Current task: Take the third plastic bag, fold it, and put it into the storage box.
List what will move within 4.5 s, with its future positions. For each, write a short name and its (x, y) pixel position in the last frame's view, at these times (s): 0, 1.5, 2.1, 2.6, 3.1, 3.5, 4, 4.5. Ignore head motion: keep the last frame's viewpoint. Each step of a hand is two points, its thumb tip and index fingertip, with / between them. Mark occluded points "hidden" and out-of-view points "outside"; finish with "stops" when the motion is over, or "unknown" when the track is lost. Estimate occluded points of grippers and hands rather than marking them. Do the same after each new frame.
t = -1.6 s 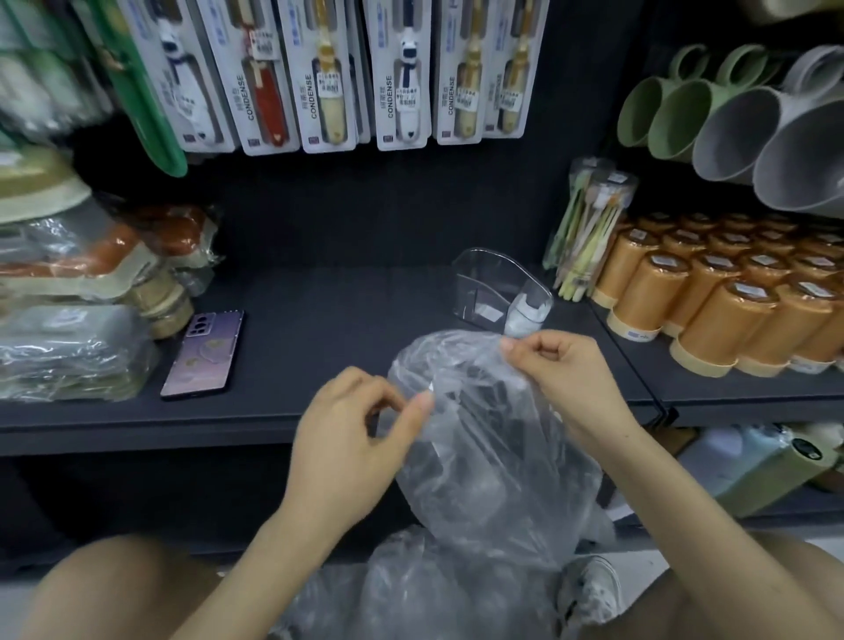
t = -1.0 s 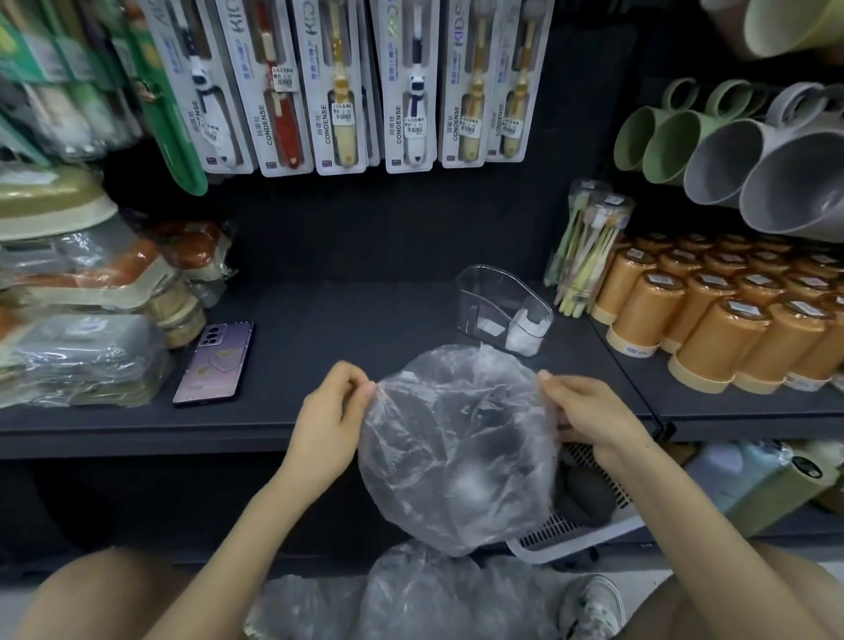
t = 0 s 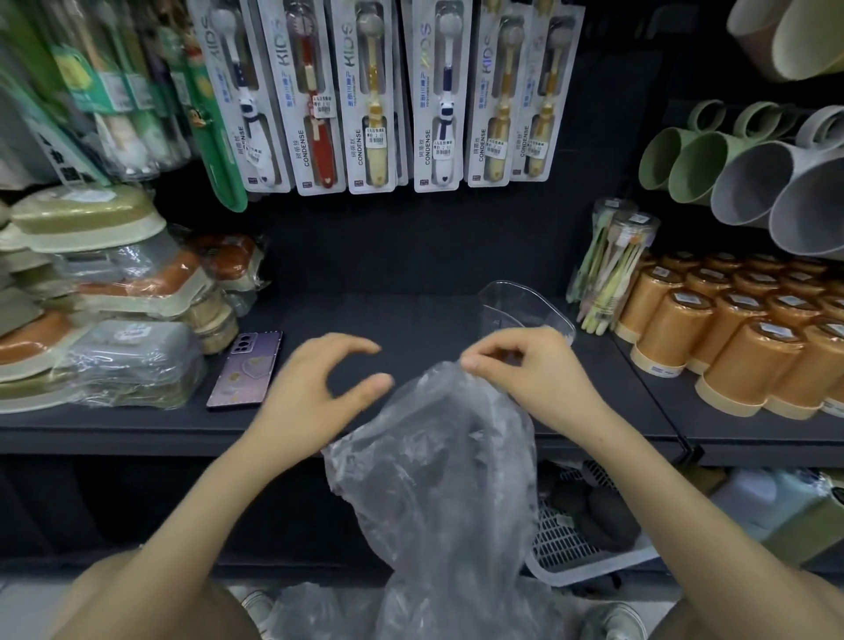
translucent plastic bag: (442, 475) (352, 419) (377, 407) (405, 374) (414, 379) (413, 373) (415, 377) (406, 379)
left hand: (391, 376)/(384, 353) (273, 317)/(274, 327) (331, 316)/(327, 332) (322, 345)/(314, 370) (345, 388)/(348, 394) (320, 374)/(319, 376) (321, 388)/(319, 398) (320, 431)/(334, 416)
right hand: (461, 359)/(457, 363) (507, 389)/(494, 392) (486, 339)/(495, 348) (482, 314)/(510, 295) (442, 458)/(469, 460) (505, 419)/(520, 413) (542, 400)/(531, 384) (470, 435)/(472, 429)

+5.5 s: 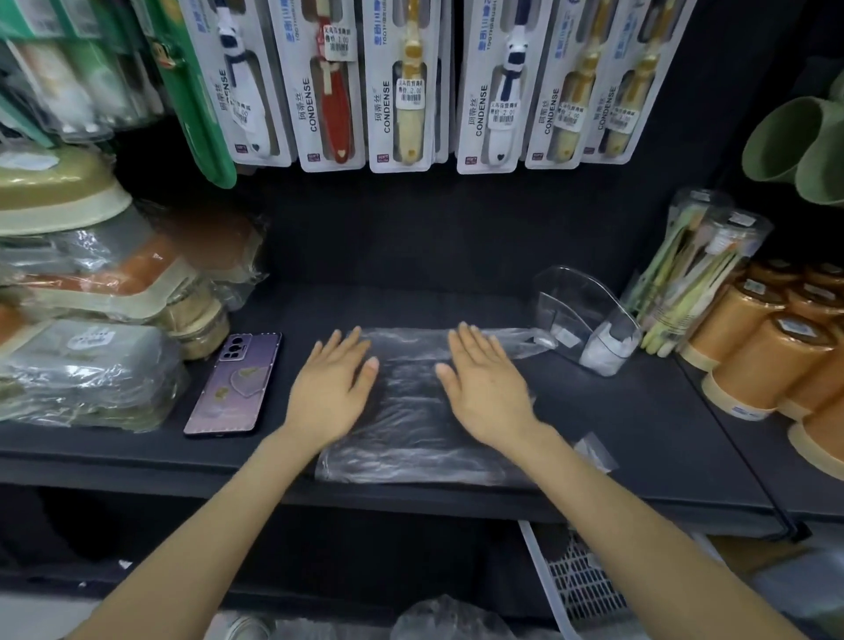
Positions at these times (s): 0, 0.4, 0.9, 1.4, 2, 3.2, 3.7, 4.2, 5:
translucent plastic bag: (411, 406) (431, 415) (414, 404) (426, 411) (458, 461) (461, 435) (458, 435) (466, 432) (475, 439)
left hand: (378, 358)/(367, 335) (391, 354)/(379, 326) (386, 436)/(384, 379) (373, 430)/(379, 422) (314, 460)/(361, 474) (421, 426)/(411, 388) (423, 449)/(403, 384) (425, 454)/(408, 388) (421, 442)/(409, 390)
right hand: (434, 358)/(453, 322) (465, 355)/(483, 329) (436, 433)/(438, 385) (444, 514)/(461, 490) (507, 481)/(500, 494) (474, 395)/(467, 409) (483, 390)/(472, 404) (416, 437)/(423, 405) (524, 447)/(518, 392)

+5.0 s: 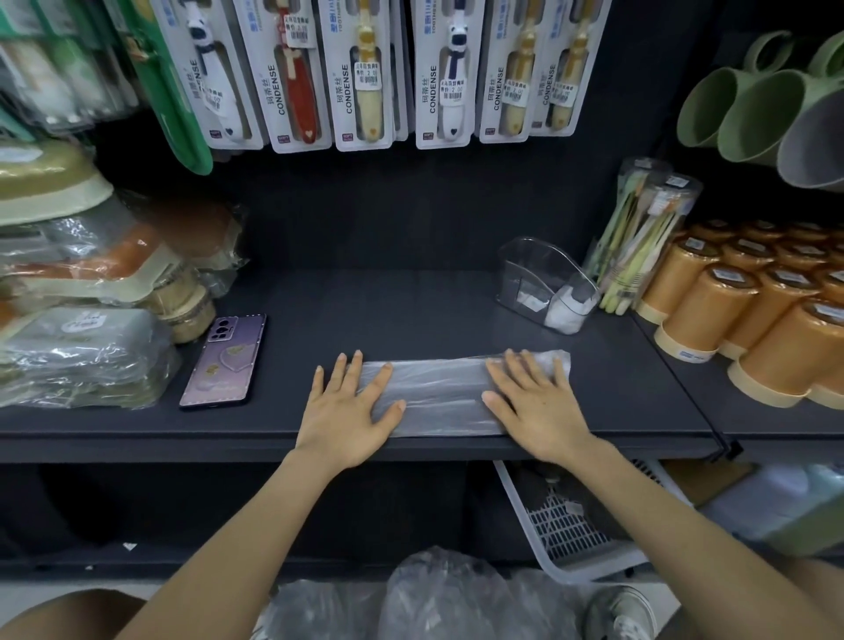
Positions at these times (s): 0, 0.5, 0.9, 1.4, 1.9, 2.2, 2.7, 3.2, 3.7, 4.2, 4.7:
translucent plastic bag: (451, 396) (456, 401) (458, 398) (451, 396) (452, 393) (455, 394) (459, 392) (458, 398) (453, 395) (468, 397) (466, 403)
left hand: (401, 399)/(388, 356) (395, 395)/(381, 362) (384, 436)/(384, 420) (364, 392)/(355, 409) (348, 382)/(334, 367) (384, 381)/(384, 368) (415, 398)/(392, 353) (417, 395)/(393, 353) (421, 398)/(393, 355) (418, 396)/(394, 353) (459, 426)/(455, 400)
right hand: (489, 390)/(487, 351) (466, 441)/(465, 442) (481, 403)/(482, 418) (476, 387)/(480, 388) (478, 382)/(494, 394) (478, 382)/(490, 391) (478, 367)/(486, 360) (483, 379)/(478, 352) (437, 381)/(433, 353) (525, 376)/(533, 367) (531, 411)/(538, 420)

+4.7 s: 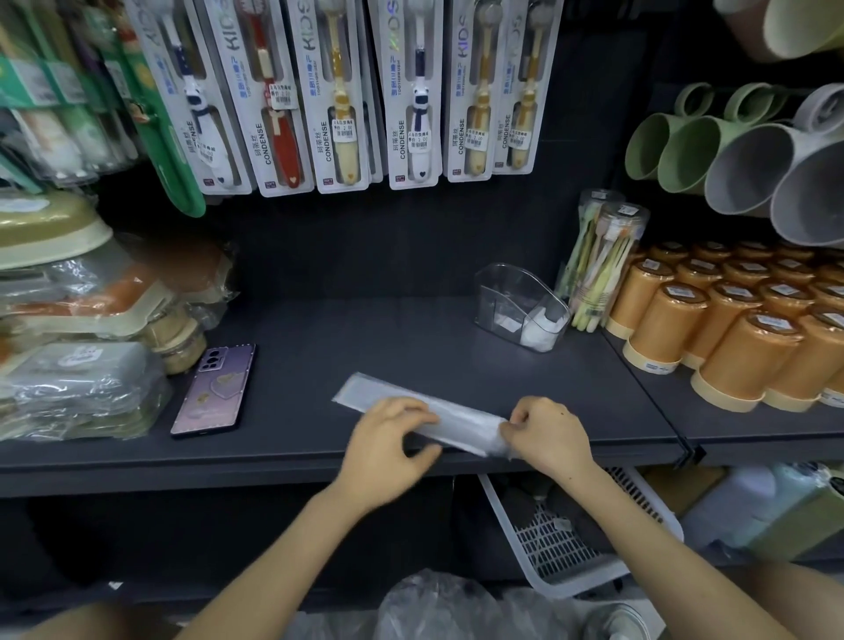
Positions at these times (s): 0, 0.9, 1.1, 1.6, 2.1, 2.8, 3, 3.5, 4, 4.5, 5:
translucent plastic bag: (446, 420) (420, 380) (420, 376) (423, 404) (429, 416) (450, 428) (449, 424) (447, 421) (442, 422) (429, 420) (443, 423)
left hand: (439, 441)/(435, 417) (423, 400)/(435, 411) (426, 402)/(438, 415) (413, 382)/(404, 376) (389, 390)/(374, 370) (443, 425)/(451, 394) (438, 427)/(442, 388) (435, 411)/(437, 381) (424, 413)/(422, 378) stops
right hand: (508, 425)/(514, 434) (440, 398)/(438, 408) (444, 397)/(444, 409) (442, 422)/(453, 426) (460, 422)/(467, 430) (469, 427)/(479, 430) (473, 414)/(474, 421) (466, 428)/(460, 387) (475, 430)/(470, 385) (439, 418)/(444, 381) (479, 431)/(479, 387)

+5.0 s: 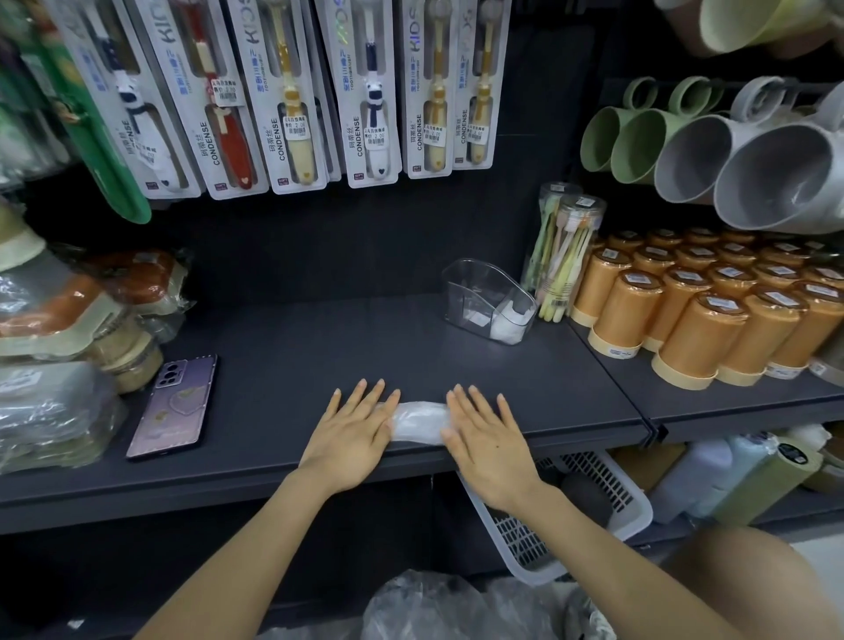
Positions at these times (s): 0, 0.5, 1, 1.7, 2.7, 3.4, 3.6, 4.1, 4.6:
translucent plastic bag: (418, 422) (419, 424) (417, 420) (416, 430) (416, 407) (404, 435) (417, 401) (447, 353) (530, 293)
left hand: (392, 416)/(393, 381) (387, 439)/(391, 391) (386, 440)/(387, 393) (410, 414)/(418, 416) (398, 394)/(406, 395) (407, 421)/(395, 412) (422, 406)/(413, 397) (443, 374)/(437, 365) (470, 282)/(433, 273)
right hand: (453, 428)/(452, 383) (448, 438)/(448, 390) (458, 419)/(471, 440) (449, 374)/(454, 375) (421, 401)/(413, 394) (421, 392)/(415, 411) (428, 380)/(438, 403) (456, 367)/(453, 378) (530, 305)/(539, 308)

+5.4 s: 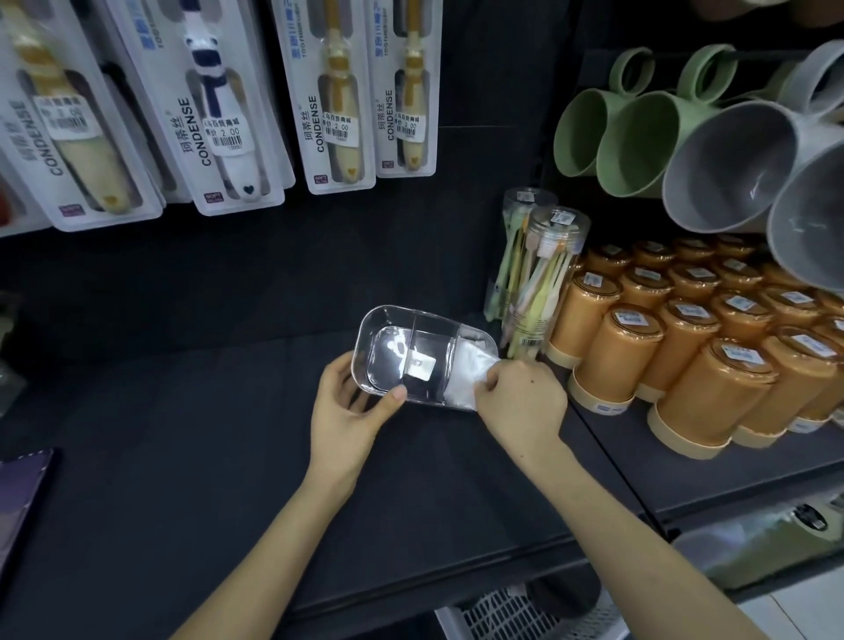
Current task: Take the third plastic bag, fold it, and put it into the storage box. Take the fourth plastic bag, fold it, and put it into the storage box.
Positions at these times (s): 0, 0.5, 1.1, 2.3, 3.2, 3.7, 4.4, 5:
clear plastic storage box: (426, 359) (421, 362) (417, 364) (417, 354) (426, 360) (415, 386) stops
left hand: (401, 394)/(373, 355) (398, 397)/(368, 360) (391, 398)/(362, 362) (393, 384)/(365, 352) (395, 355)/(362, 334) (179, 608)/(175, 553) outside outside
right hand: (493, 375)/(495, 386) (473, 392)/(484, 369) (442, 384)/(458, 350) (447, 387)/(459, 354) (495, 425)/(509, 402) outside outside (351, 493)/(347, 556)

